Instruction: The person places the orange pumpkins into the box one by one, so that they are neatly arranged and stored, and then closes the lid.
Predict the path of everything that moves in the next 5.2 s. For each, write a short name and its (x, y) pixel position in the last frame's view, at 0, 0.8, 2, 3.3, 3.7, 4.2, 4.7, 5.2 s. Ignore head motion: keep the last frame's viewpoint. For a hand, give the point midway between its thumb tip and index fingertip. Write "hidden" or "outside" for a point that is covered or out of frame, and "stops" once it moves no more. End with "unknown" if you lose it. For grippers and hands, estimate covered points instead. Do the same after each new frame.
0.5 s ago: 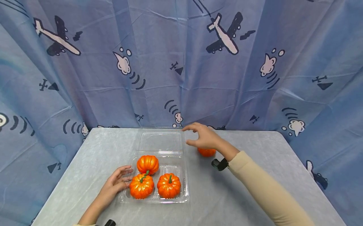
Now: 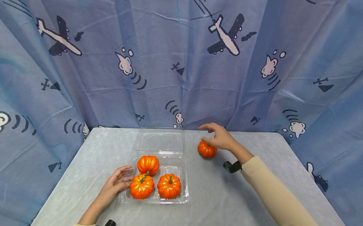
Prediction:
small orange pumpkin: (207, 149) (207, 149) (206, 149) (195, 146) (186, 149) (180, 152) (173, 157) (170, 160)
right hand: (206, 134) (218, 140) (216, 144) (205, 142) (196, 146) (189, 150) (182, 155) (179, 159)

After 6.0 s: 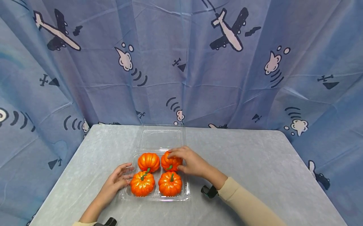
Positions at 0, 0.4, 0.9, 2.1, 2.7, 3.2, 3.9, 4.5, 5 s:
right hand: (179, 162) (179, 164) (179, 162) (190, 139) (189, 140) (189, 140) (191, 137) (195, 133) (196, 137)

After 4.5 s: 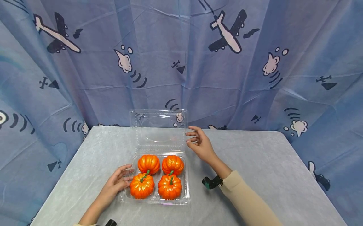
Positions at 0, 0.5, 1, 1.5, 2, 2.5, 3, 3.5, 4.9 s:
clear plastic box with hinged lid: (158, 159) (158, 161) (158, 165) (157, 170) (156, 175) (157, 177) stops
left hand: (137, 172) (137, 172) (137, 173) (135, 173) (131, 175) (128, 175) (130, 180) (132, 184) (133, 184)
right hand: (194, 134) (195, 138) (197, 145) (199, 152) (197, 163) (196, 175) (194, 185) (193, 190) (192, 193)

